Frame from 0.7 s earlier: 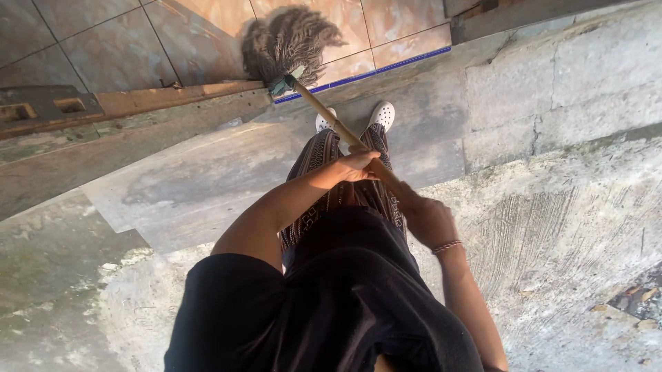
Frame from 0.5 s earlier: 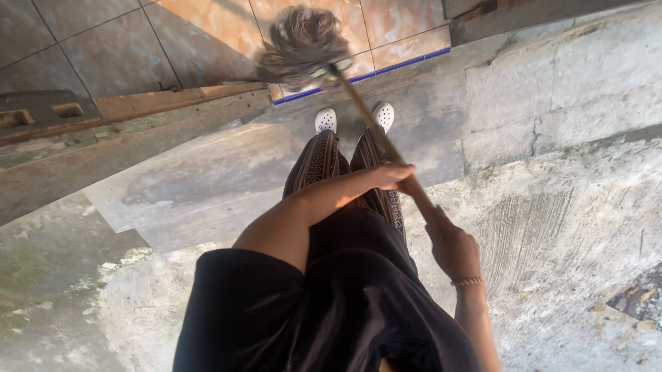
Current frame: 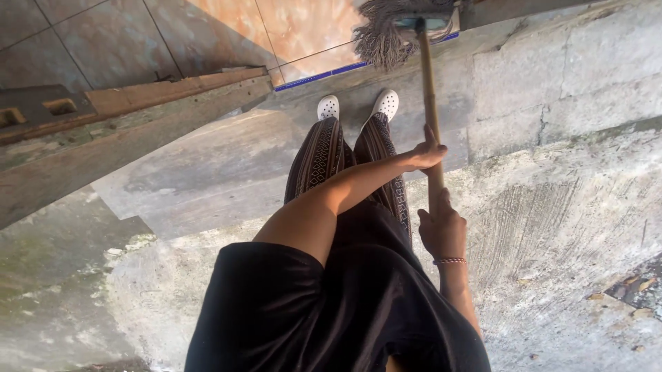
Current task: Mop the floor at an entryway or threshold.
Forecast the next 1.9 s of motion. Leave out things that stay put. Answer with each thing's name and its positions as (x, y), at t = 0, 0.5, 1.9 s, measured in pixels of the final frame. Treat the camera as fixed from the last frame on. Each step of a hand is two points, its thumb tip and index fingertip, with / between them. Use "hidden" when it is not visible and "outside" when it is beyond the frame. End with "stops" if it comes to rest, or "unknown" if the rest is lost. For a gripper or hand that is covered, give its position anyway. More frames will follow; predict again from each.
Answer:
string mop with wooden handle: (429, 91) (348, 12) outside
left hand: (442, 151)/(428, 124) (332, 91)/(336, 86) (317, 61)/(322, 53)
right hand: (420, 212)/(442, 188) (366, 82)/(365, 66) outside

